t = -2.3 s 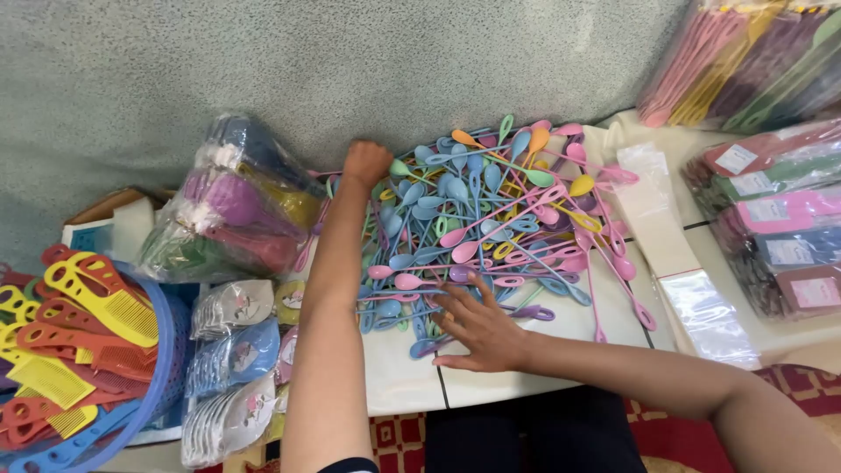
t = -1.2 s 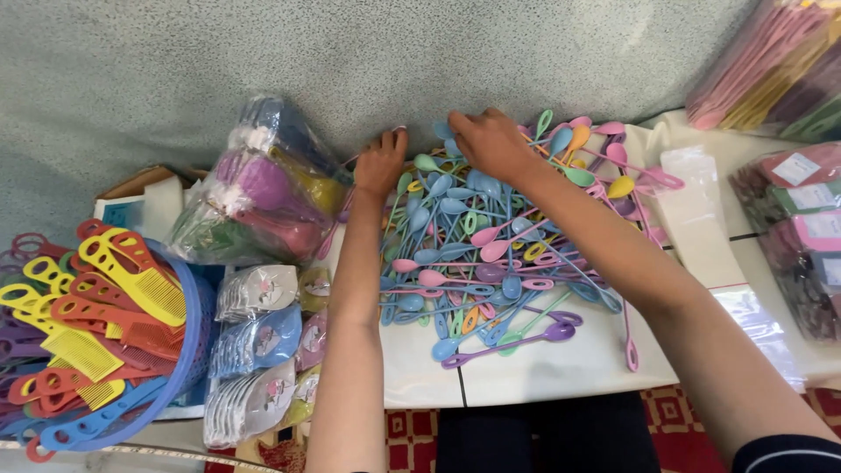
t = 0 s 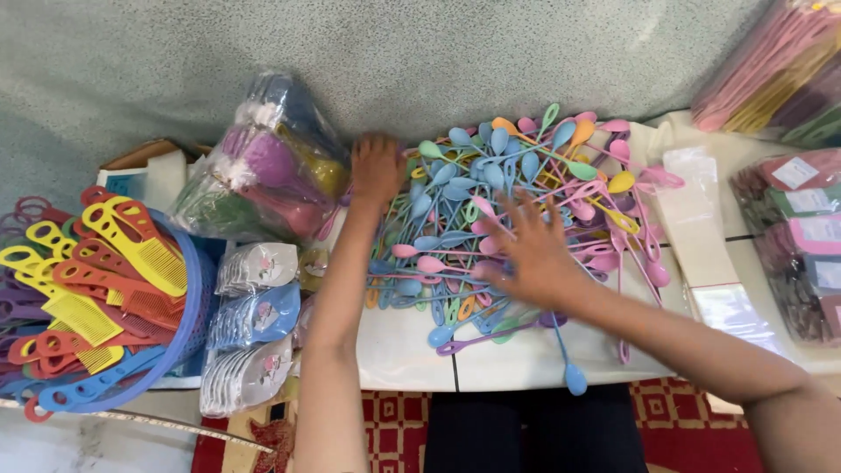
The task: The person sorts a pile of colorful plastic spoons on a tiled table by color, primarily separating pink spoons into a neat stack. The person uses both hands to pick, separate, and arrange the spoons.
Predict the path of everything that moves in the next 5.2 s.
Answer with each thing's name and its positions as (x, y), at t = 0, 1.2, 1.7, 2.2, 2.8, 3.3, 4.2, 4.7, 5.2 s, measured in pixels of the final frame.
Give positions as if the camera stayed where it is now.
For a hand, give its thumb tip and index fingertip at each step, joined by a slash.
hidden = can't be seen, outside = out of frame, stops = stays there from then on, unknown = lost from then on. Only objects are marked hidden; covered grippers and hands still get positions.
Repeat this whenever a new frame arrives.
pink plastic spoon: hidden (382, 383) (382, 383) (360, 336) (445, 253) (462, 257) stops
orange plastic spoon: hidden hidden hidden hidden hidden hidden hidden (532, 142) (522, 125)
left hand: (407, 155)/(392, 144) (389, 161)/(381, 158) (383, 204)/(368, 195) (370, 343)/(349, 339) (444, 270)/(433, 252) (528, 322)/(508, 266) (485, 262)/(470, 245) (425, 337)/(463, 337) (461, 469)/outside
right hand: (473, 274)/(479, 220) (586, 160)/(618, 107) (513, 313)/(507, 307) (524, 281)/(519, 276) (587, 182)/(588, 155) (605, 140)/(595, 122) (634, 178)/(636, 160) (587, 136)/(577, 131) (535, 137)/(531, 136)

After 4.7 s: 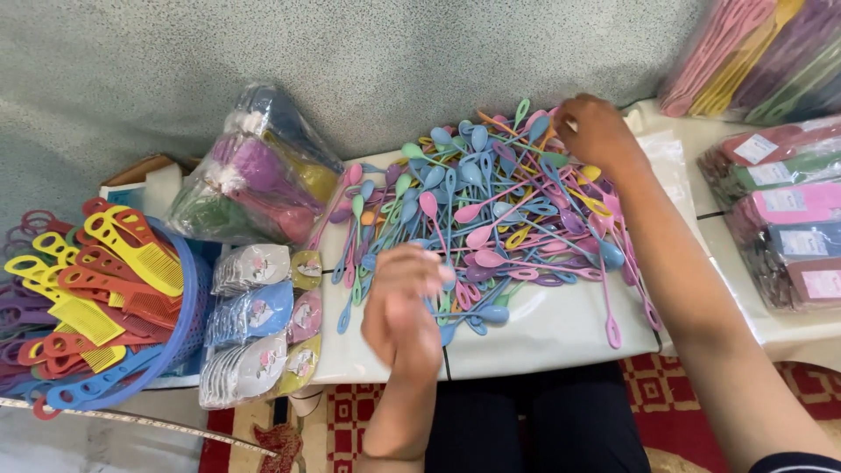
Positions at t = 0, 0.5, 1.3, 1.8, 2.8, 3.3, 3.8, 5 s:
pile of colorful plastic spoons: (486, 217) (481, 221) (481, 215) (478, 216) (482, 245) (513, 308) (486, 262) (472, 219)
orange plastic spoon: (513, 134) (504, 120) (507, 208) (507, 208) (507, 208) (507, 208) (507, 208) (511, 175)
left hand: (401, 298)/(438, 299) (427, 395)/(393, 412) (368, 199)/(339, 200) (364, 201)/(346, 200) unknown
right hand: (563, 125)/(554, 121) (516, 130)/(512, 129) (516, 169)/(501, 164) (509, 121)/(496, 108) (500, 147)/(497, 145) (525, 205)/(522, 203) (537, 180)/(534, 167) (542, 159)/(536, 154)

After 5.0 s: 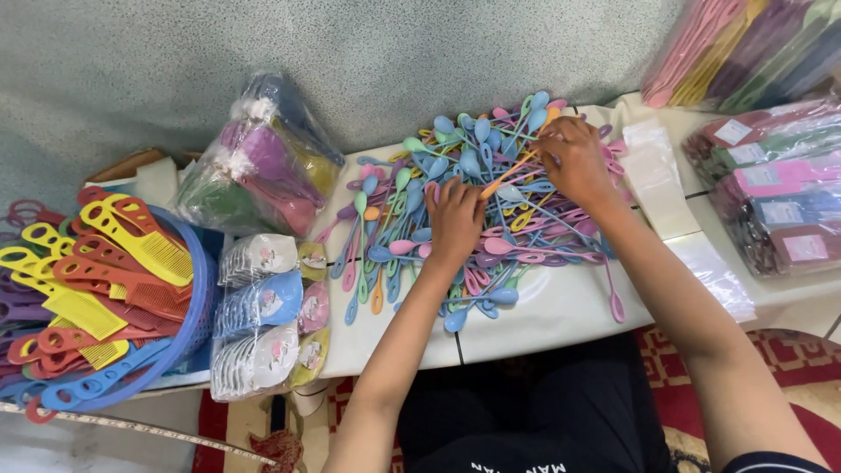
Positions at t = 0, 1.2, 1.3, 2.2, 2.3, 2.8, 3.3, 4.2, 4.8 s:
pile of colorful plastic spoons: (480, 210) (492, 204) (492, 205) (500, 192) (500, 192) (497, 197) (490, 196) (487, 200) (497, 201)
blue plastic spoon: hidden hidden hidden (549, 229) (557, 224) (469, 213) (465, 206) hidden hidden
orange plastic spoon: (515, 168) (542, 183) (542, 183) (542, 183) (542, 183) (542, 183) (542, 183) (543, 196) hidden
left hand: (485, 203)/(481, 194) (531, 263)/(530, 242) (531, 254)/(526, 242) (549, 224)/(520, 186) (519, 213)/(480, 189) (467, 197)/(470, 199) (461, 193)/(451, 176) (514, 214)/(506, 198) (535, 179)/(520, 177)
right hand: (541, 154)/(536, 149) (597, 204)/(605, 195) (596, 236)/(617, 232) (563, 243)/(555, 233) (564, 239)/(558, 229) (542, 264)/(534, 250) (598, 204)/(591, 195) (564, 179)/(566, 175) (559, 189)/(568, 188)

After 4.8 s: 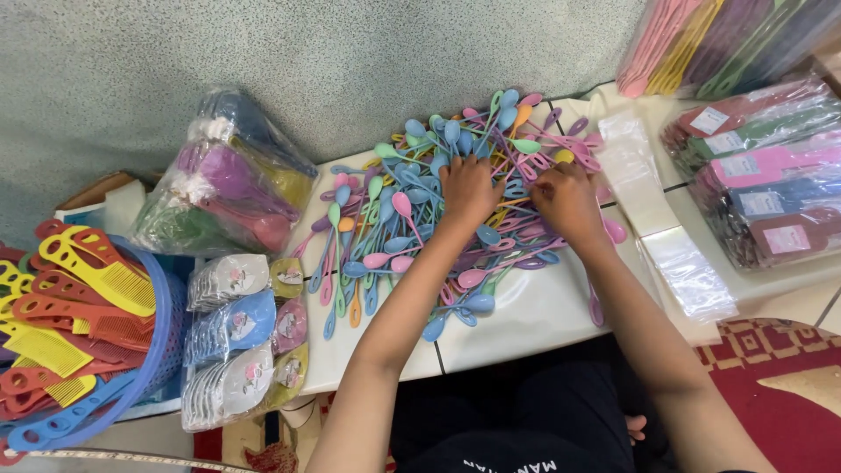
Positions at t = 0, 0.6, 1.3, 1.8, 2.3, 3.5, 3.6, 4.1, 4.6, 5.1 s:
bunch of pink spoons: hidden (489, 148) (413, 114) (388, 126) (447, 121) (429, 176) (430, 176) (447, 160) (433, 168) (461, 185)
pair of pink spoons: hidden hidden hidden hidden (557, 113) (594, 101) (596, 94) (477, 131) (484, 146) hidden
left hand: (502, 179)/(486, 179) (470, 166)/(469, 167) (405, 129)/(409, 123) (386, 140)/(398, 121) (454, 125)/(466, 116) (434, 155)/(442, 150) (436, 158)/(443, 153) (458, 140)/(462, 131) (424, 141)/(445, 149) (476, 170)/(486, 175)
right hand: (528, 188)/(537, 186) (533, 190)/(540, 189) (528, 166)/(539, 152) (539, 160)/(539, 153) (580, 90)/(579, 93) (595, 111)/(590, 109) (610, 106)/(603, 101) (500, 155)/(489, 133) (513, 155)/(499, 147) (474, 164)/(472, 173)

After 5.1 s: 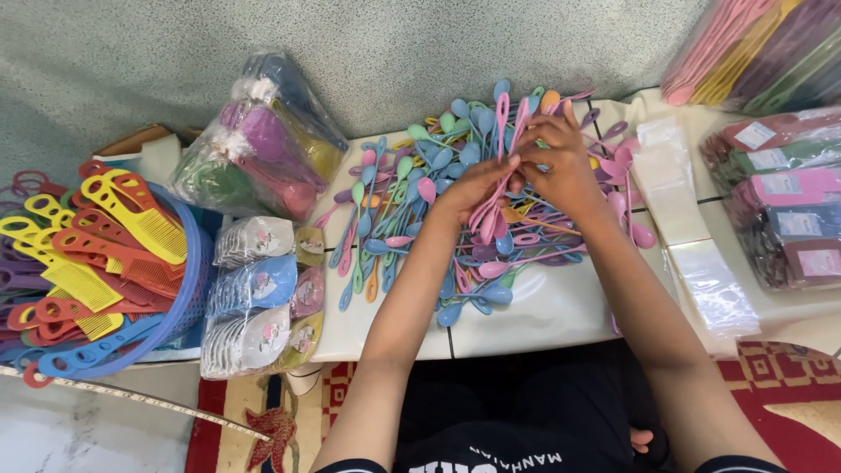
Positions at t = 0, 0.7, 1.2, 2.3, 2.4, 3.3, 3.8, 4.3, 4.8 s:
bunch of pink spoons: (501, 173) (480, 179) (475, 179) (474, 177) (489, 187) (464, 183) (454, 174) (456, 181) (461, 189)
pink plastic spoon: hidden hidden (622, 114) (511, 188) (511, 194) hidden hidden hidden hidden
pink plastic spoon: hidden hidden hidden hidden hidden (595, 72) (468, 147) hidden hidden
left hand: (518, 160)/(525, 166) (498, 177)/(499, 162) (490, 174)/(495, 163) (479, 142)/(490, 163) (514, 166)/(513, 178) (472, 159)/(479, 172) (457, 145)/(469, 140) (458, 159)/(461, 153) (464, 168)/(466, 162)
right hand: (519, 153)/(517, 161) (590, 144)/(589, 131) (656, 124)/(643, 134) (528, 148)/(521, 159) (520, 147)/(516, 161) (621, 60)/(665, 56) (495, 155)/(495, 145) (553, 100)/(552, 95) (548, 106)/(549, 97)

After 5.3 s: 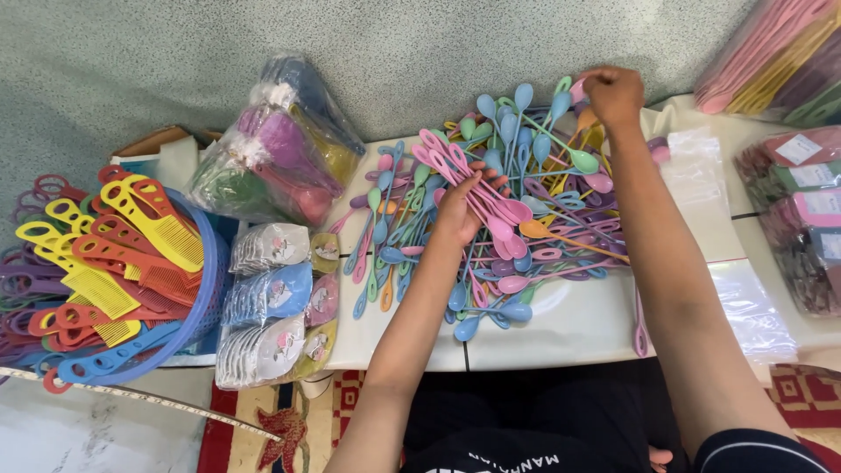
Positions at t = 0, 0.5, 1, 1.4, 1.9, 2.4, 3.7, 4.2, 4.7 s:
bunch of pink spoons: (476, 192) (477, 188) (468, 172) (459, 161) (463, 164) (466, 171) (491, 184) (494, 192) (468, 189)
pink plastic spoon: (576, 95) (548, 66) (481, 165) hidden hidden hidden hidden hidden hidden
pink plastic spoon: hidden hidden hidden hidden hidden hidden (661, 132) (613, 183) (651, 150)
left hand: (481, 174)/(481, 167) (484, 169)/(488, 163) (472, 163)/(472, 144) (466, 144)/(464, 134) (480, 158)/(486, 156) (483, 167)/(488, 165) (504, 174)/(503, 178) (509, 179)/(513, 182) (480, 172)/(489, 168)
right hand: (590, 82)/(577, 75) (635, 92)/(636, 80) (538, 195)/(537, 186) (564, 183)/(537, 184) (588, 171)/(586, 153) (610, 150)/(617, 148) (662, 135)/(657, 135) (532, 216)/(516, 219) (651, 155)/(640, 145)

